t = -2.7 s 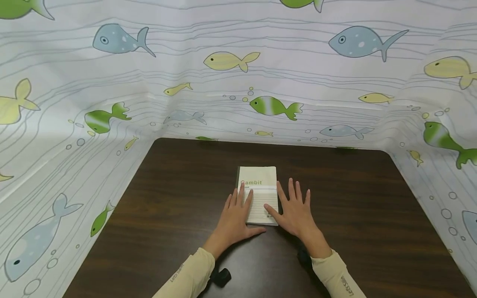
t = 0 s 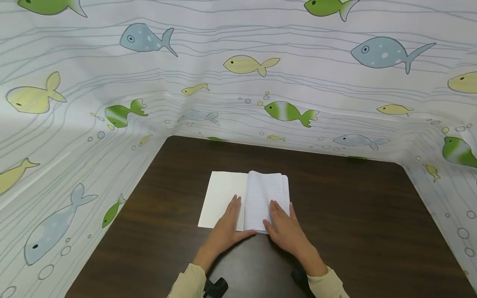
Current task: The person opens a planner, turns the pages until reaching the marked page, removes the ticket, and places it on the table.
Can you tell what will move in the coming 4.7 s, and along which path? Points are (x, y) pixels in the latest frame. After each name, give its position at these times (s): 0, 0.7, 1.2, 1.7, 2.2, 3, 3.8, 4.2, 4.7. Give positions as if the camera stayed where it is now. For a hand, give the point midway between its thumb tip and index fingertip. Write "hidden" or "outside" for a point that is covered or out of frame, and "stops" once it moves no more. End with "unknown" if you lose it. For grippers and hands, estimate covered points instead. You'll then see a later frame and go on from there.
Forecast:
left hand: (244, 216) (218, 210) (252, 225) (246, 219) (217, 211) (246, 218) (212, 207) (250, 223) (246, 220)
right hand: (264, 215) (274, 210) (282, 210) (273, 211) (273, 209) (272, 213) (268, 220) (269, 215) (262, 213)

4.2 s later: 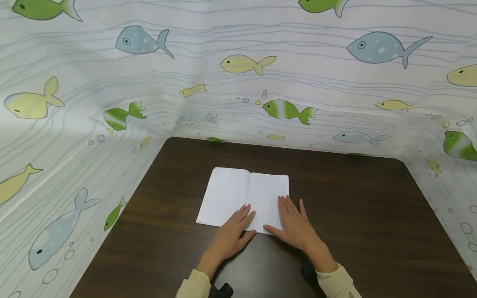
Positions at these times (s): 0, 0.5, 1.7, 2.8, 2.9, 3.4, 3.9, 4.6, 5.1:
pale yellow paper ticket: hidden hidden (260, 202) (284, 193) (301, 193) (313, 202) (315, 204) stops
left hand: (250, 223) (246, 219) (230, 213) (247, 224) stops
right hand: (269, 214) (262, 213) (269, 218) (301, 180) (315, 180) (331, 191) stops

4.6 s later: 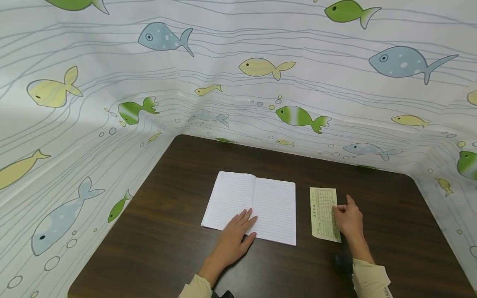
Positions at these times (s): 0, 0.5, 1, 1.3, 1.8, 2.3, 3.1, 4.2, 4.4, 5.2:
cream Gambit notebook with lined pages: (251, 207) (251, 207) (251, 207) (251, 207) (251, 207) (254, 206) (253, 205) (268, 205) (274, 206) (282, 208)
left hand: (252, 228) (252, 227) (253, 227) (253, 227) (240, 225) (204, 207) (208, 204) (240, 199) (247, 202) (278, 239)
right hand: (342, 203) (342, 203) (345, 200) (328, 196) (274, 226) (273, 232) (274, 233) (285, 232) (286, 232) (316, 216)

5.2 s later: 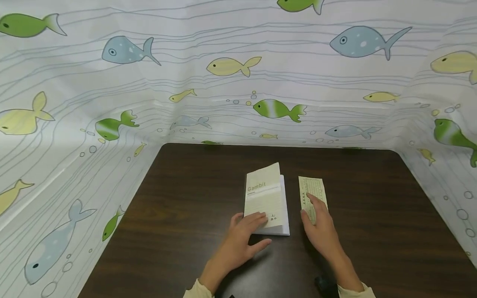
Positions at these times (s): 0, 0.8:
right hand: (301, 205) (264, 229)

